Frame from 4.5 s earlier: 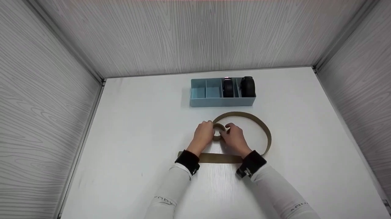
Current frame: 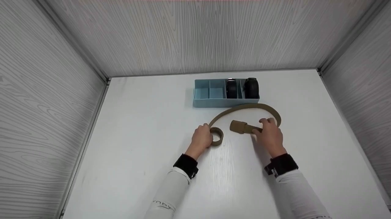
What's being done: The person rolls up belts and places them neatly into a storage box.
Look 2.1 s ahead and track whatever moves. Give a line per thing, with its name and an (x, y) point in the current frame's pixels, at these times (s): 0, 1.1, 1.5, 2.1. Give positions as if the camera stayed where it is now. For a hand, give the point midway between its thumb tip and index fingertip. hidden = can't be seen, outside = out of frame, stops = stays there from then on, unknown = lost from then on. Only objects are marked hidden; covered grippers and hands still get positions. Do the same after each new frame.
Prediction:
olive canvas belt: (241, 113) (241, 127) stops
left hand: (206, 130) (216, 136) (213, 134) (213, 133)
right hand: (254, 123) (220, 133) (224, 134) (221, 133)

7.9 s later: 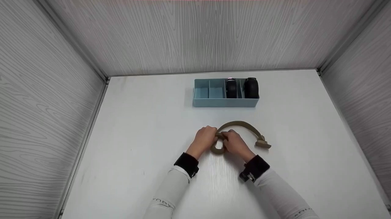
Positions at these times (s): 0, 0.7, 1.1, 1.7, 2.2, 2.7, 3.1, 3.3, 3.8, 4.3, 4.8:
left hand: (212, 134) (212, 134) (211, 133) (210, 132) (211, 133) (213, 135) (213, 134) (213, 133) (214, 134) (217, 135) (220, 132)

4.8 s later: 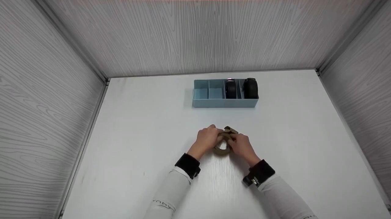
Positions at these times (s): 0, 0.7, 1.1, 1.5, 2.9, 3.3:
olive canvas belt: (223, 141) (227, 129) (227, 130) (231, 124) (217, 123) (214, 119)
left hand: (220, 133) (224, 120) (225, 122) (227, 120) (211, 120) (208, 116)
right hand: (225, 136) (229, 123) (229, 122) (234, 117) (235, 108) (238, 103)

